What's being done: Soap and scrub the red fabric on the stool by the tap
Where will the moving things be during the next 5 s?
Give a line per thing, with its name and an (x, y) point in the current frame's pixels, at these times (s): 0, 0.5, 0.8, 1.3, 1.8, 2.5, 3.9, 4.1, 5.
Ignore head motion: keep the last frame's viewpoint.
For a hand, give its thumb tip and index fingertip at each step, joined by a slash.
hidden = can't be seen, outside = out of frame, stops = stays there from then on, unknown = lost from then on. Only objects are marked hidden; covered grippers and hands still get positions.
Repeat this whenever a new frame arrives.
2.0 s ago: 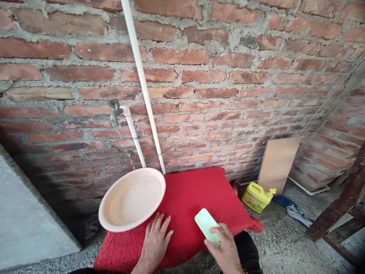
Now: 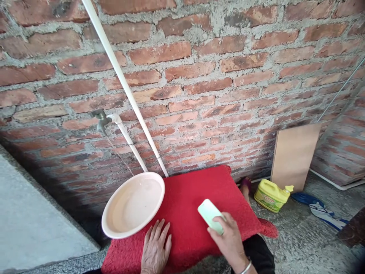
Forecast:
pale green scrub brush: (212, 216) (198, 220) (190, 222) (203, 207) (217, 190) (214, 201) (177, 212) (199, 196) (219, 205)

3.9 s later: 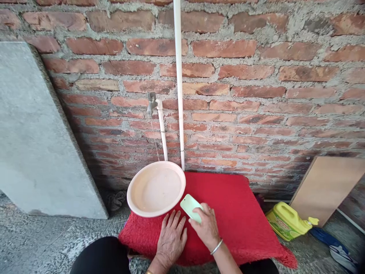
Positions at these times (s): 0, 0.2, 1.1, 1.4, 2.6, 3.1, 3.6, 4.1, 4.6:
pale green scrub brush: (193, 209) (216, 200) (239, 215) (246, 216) (201, 227) (235, 222) (199, 231) (183, 219) (191, 235)
left hand: (182, 227)/(185, 217) (182, 227)/(186, 217) (183, 227)/(186, 217) (186, 227)/(187, 217) (189, 228)/(188, 215) (185, 230)/(185, 219) (171, 238)/(174, 222) (168, 238)/(168, 220) (172, 249)/(169, 215)
right hand: (194, 217)/(194, 211) (214, 207)/(216, 204) (234, 221)/(236, 219) (240, 220)/(247, 220) (196, 236)/(203, 222) (227, 225)/(235, 218) (196, 241)/(199, 228) (181, 227)/(183, 217) (189, 244)/(192, 232)

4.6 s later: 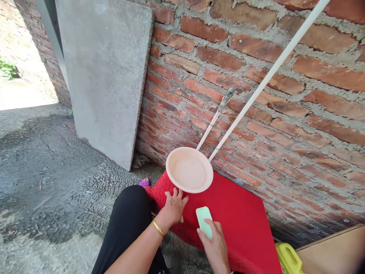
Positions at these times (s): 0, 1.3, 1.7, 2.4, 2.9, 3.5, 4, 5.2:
pale green scrub brush: (205, 222) (212, 221) (234, 230) (235, 234) (217, 230) (219, 224) (250, 240) (220, 218)
right hand: (203, 228)/(205, 221) (209, 228)/(211, 221) (227, 231)/(230, 228) (230, 237)/(232, 233) (215, 237)/(215, 230) (216, 232)/(217, 225) (242, 239)/(245, 237) (217, 225)/(218, 219)

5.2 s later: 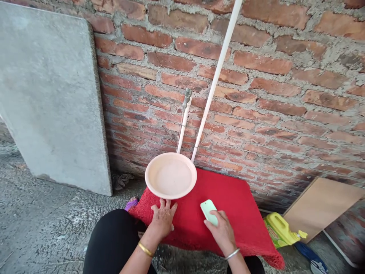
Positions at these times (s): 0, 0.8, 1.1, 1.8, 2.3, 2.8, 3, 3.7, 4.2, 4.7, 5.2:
pale green scrub brush: (210, 212) (211, 213) (226, 215) (222, 217) (214, 222) (193, 220) (210, 217) (213, 222) (200, 225) (212, 218) (215, 213)
right hand: (208, 221)/(209, 215) (208, 221)/(209, 215) (222, 218)/(224, 216) (217, 222)/(219, 218) (211, 229)/(212, 222) (193, 231)/(192, 222) (208, 225)/(208, 219) (210, 230)/(212, 223) (200, 234)/(200, 226) (208, 226)/(210, 220) (210, 218)/(212, 213)

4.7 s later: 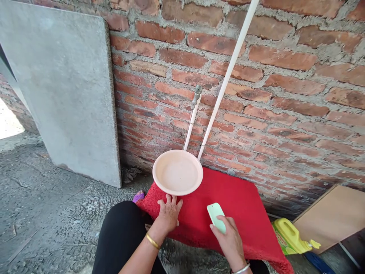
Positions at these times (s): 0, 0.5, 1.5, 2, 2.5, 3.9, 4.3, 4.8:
pale green scrub brush: (217, 218) (221, 213) (198, 198) (206, 202) (226, 212) (212, 205) (220, 206) (229, 210)
left hand: (178, 226)/(182, 200) (179, 225)/(182, 200) (178, 222)/(178, 200) (194, 219)/(193, 203) (201, 215)/(197, 198) (200, 214)/(196, 199) (211, 232)/(209, 210) (215, 240)/(213, 216)
right hand: (214, 225)/(215, 219) (216, 217)/(218, 213) (192, 198)/(197, 198) (203, 205)/(206, 202) (221, 213)/(223, 212) (210, 209)/(211, 207) (217, 210)/(219, 207) (223, 212)/(226, 210)

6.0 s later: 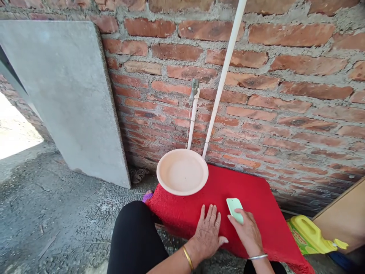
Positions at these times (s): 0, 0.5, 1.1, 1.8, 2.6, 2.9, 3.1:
pale green scrub brush: (236, 210) (222, 204) (218, 202) (220, 203) (236, 206) (241, 207) (221, 204)
left hand: (225, 237)/(220, 213) (211, 215)/(205, 199) (211, 210)/(205, 195) (212, 207)/(207, 195) (218, 217)/(212, 202) (229, 238)/(227, 218) (213, 208)/(208, 195)
right hand: (230, 215)/(232, 211) (220, 211)/(221, 207) (216, 208)/(217, 204) (218, 209)/(219, 205) (228, 210)/(230, 207) (235, 210)/(238, 208) (219, 210)/(220, 206)

